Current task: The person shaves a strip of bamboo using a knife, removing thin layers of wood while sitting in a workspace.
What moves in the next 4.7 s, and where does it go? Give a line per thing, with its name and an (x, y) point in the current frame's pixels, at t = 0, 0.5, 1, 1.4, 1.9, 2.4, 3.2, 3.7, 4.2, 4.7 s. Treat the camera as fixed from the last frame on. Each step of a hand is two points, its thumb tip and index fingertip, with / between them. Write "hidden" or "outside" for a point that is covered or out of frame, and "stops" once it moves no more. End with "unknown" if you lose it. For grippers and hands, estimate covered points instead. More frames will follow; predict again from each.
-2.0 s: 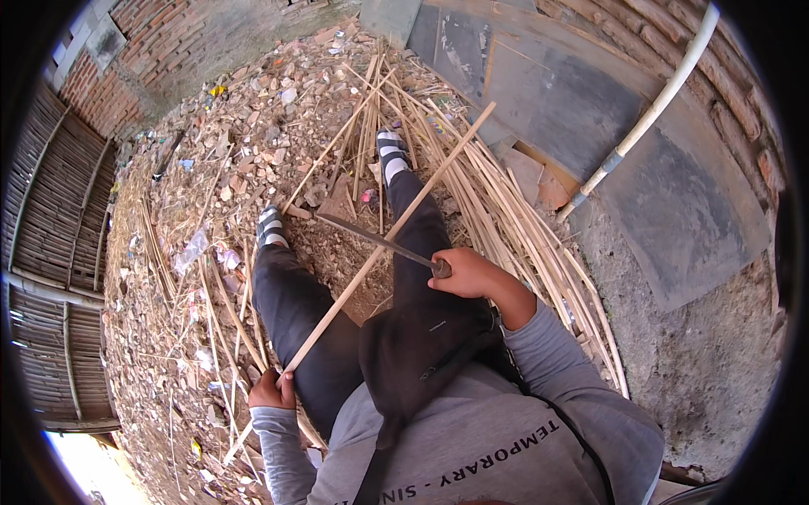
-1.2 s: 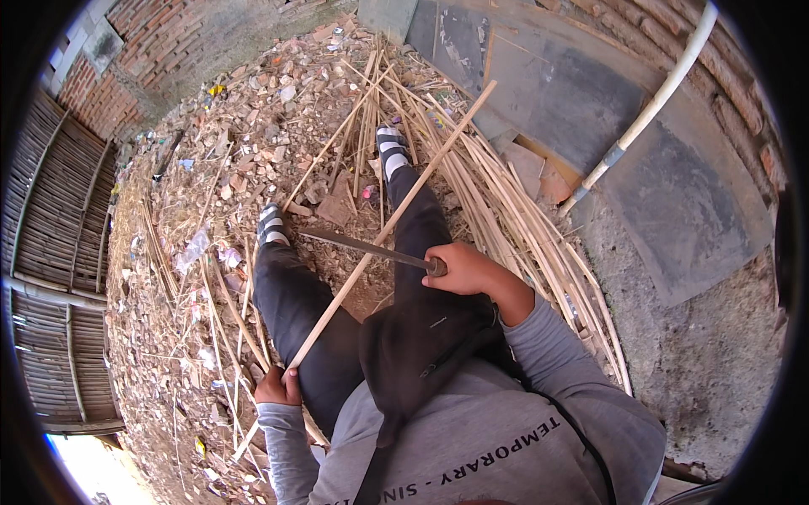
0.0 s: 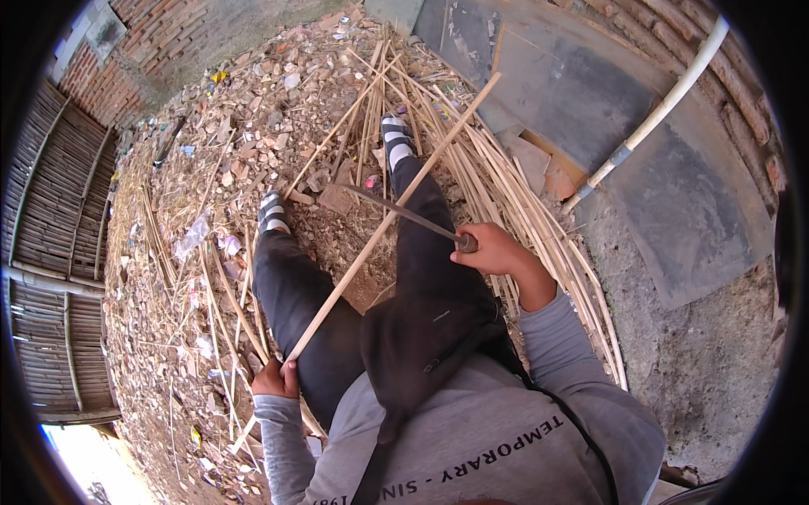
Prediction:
long knife with dark blade: (407, 213) (402, 209) (381, 207) (372, 202) (377, 196) (353, 237) (359, 217) (362, 221) (358, 240) (369, 225)
right hand: (453, 261)/(459, 246) (448, 254)/(455, 243) (432, 248)/(441, 236) (430, 234)/(438, 225) (429, 232)/(437, 224) (417, 254)/(425, 244) (422, 243)/(431, 234) (423, 247)/(432, 240) (420, 260)/(428, 250) (426, 254)/(433, 244)

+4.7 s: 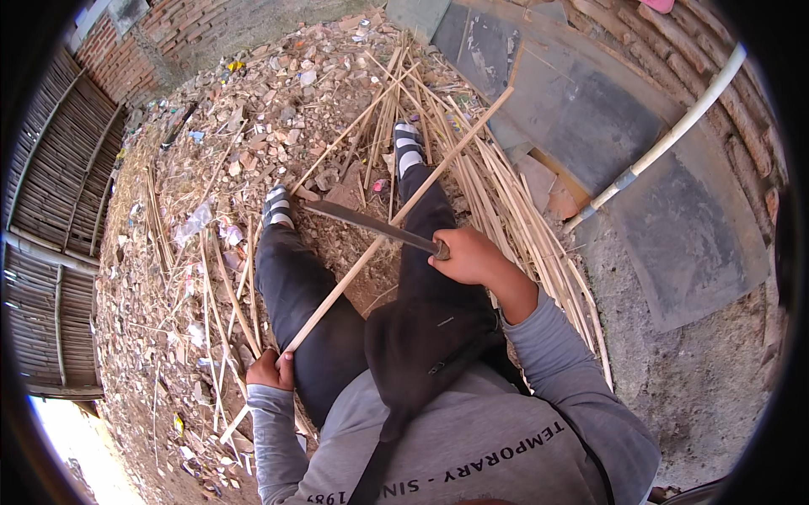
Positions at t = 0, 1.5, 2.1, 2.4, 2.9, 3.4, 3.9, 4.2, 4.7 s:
long knife with dark blade: (378, 226) (395, 202) (381, 222) (364, 255) (362, 262) (367, 249) (387, 206) (359, 249) (361, 263)
right hand: (432, 260)/(440, 251) (434, 253)/(443, 242) (433, 260)/(440, 249) (422, 280)/(426, 266) (427, 277)/(432, 265) (424, 274)/(431, 263) (428, 256)/(438, 244) (417, 275)/(424, 261) (417, 287)/(422, 271)

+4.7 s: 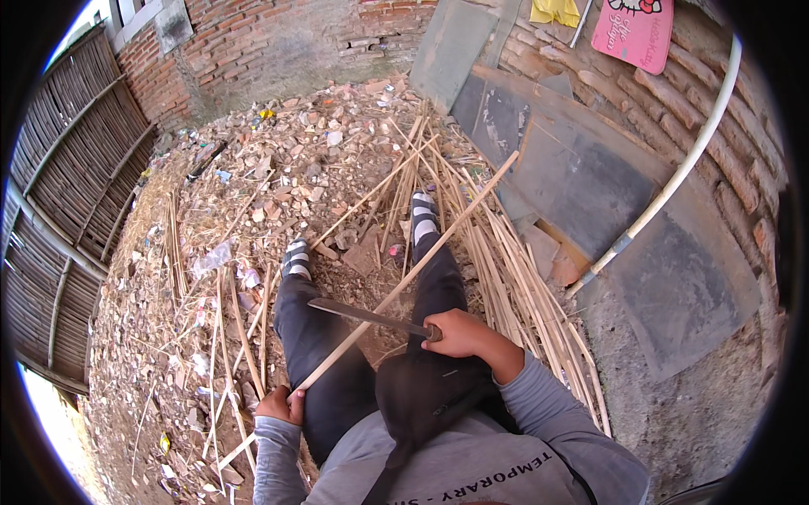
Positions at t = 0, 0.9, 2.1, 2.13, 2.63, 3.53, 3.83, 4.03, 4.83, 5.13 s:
long bamboo strip: (380, 307) (382, 288) (384, 297) (384, 295) (381, 303) (385, 295) (384, 288) (385, 294) (386, 297) (383, 279)
long knife with dark blade: (375, 318) (383, 299) (372, 321) (371, 320) (374, 310) (375, 320) (384, 299) (383, 303) (375, 325) (384, 287)
right hand: (426, 343)/(431, 329) (431, 329)/(438, 316) (424, 344)/(428, 330) (424, 344)/(428, 330) (425, 342)/(430, 329) (423, 350)/(426, 334) (428, 336)/(435, 321) (425, 344)/(430, 332) (427, 353)/(430, 341) (429, 327)/(435, 315)

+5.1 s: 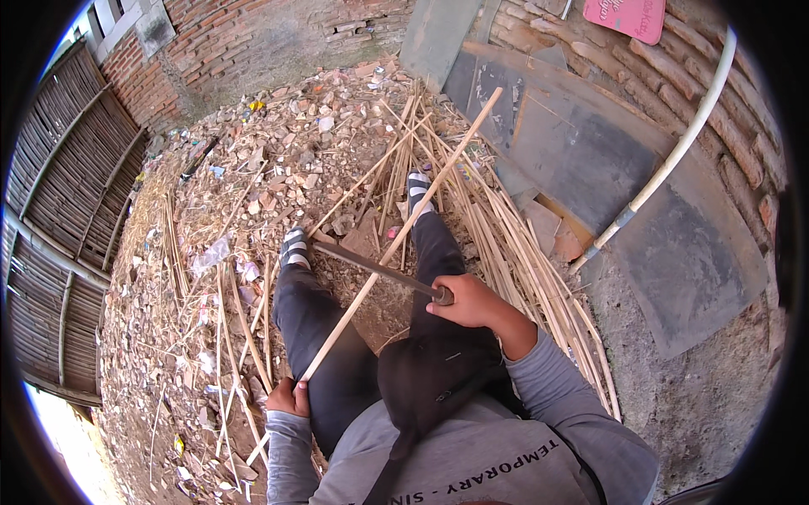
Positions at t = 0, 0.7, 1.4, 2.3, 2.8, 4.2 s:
long knife with dark blade: (383, 271) (400, 253) (405, 257) (377, 316) (393, 278) (389, 296)
right hand: (431, 311)/(437, 298) (437, 298)/(444, 284) (440, 305)/(447, 293) (434, 336)/(437, 323) (438, 318)/(443, 305) (437, 330)/(441, 319)

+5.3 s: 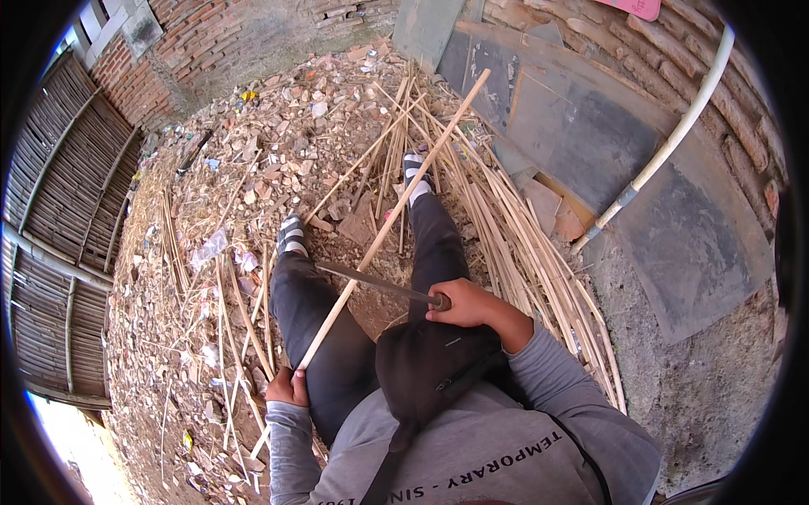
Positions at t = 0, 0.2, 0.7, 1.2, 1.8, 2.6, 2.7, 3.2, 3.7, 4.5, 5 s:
long bamboo strip: (375, 245) (376, 245) (373, 256) (369, 254) (367, 243) (332, 259) (327, 257) (360, 226) (319, 240) (381, 215) (365, 249)
long knife with dark blade: (384, 284) (384, 284) (393, 257) (381, 264) (368, 272) (336, 221) (334, 226) (386, 187) (364, 206) (401, 198) (362, 234)
left hand: (301, 369)/(292, 383) (301, 369)/(291, 382) (302, 369)/(292, 383) (302, 369)/(294, 382) (304, 363)/(297, 380) (290, 380)/(286, 393) (281, 389)/(276, 404) (288, 351)/(279, 366) (268, 365)/(263, 385) (312, 260)/(295, 278) (299, 317)/(289, 335)
right hand: (430, 317)/(436, 307) (429, 318)/(436, 309) (441, 292)/(447, 282) (435, 298)/(439, 285) (431, 300)/(434, 281) (388, 243)/(392, 226) (390, 240)/(395, 223) (433, 220)/(439, 204) (416, 228)/(423, 217) (442, 230)/(453, 223) (418, 243)/(424, 231)

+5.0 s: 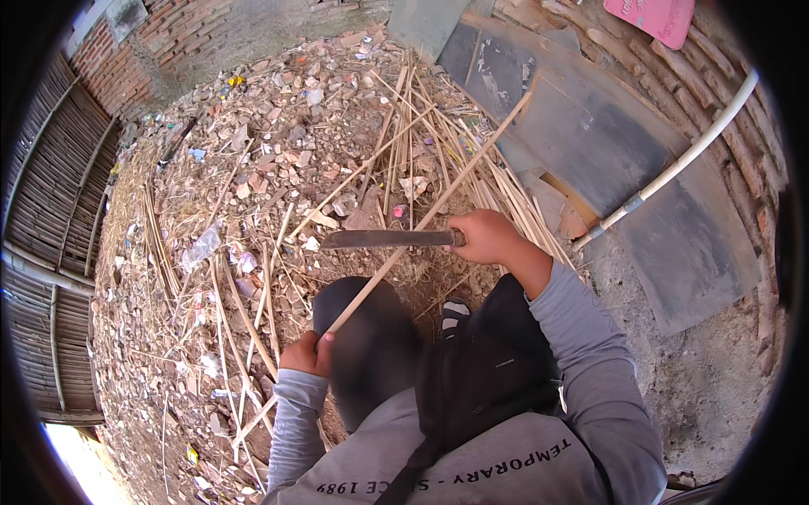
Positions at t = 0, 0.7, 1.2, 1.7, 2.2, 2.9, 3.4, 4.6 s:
long bamboo strip: (397, 255) (395, 256) (383, 265) (388, 274) (390, 268) (390, 273) (389, 268) (379, 249)
long knife with dark blade: (392, 239) (391, 263) (397, 264) (385, 266) (390, 233) (381, 256) (385, 255) (392, 244)
left hand: (331, 332)/(316, 350) (329, 353)/(316, 376) (327, 351)/(313, 371) (334, 372)/(322, 378) (330, 362)/(321, 375) (330, 360)/(318, 374) (331, 360)/(318, 378) (322, 374)/(311, 381)
right hand: (451, 249)/(456, 236) (446, 267)/(449, 253) (451, 269)/(454, 255) (440, 280)/(440, 265) (439, 267)/(438, 251) (438, 278)/(436, 259) (441, 274)/(442, 263) (448, 263)/(446, 249)

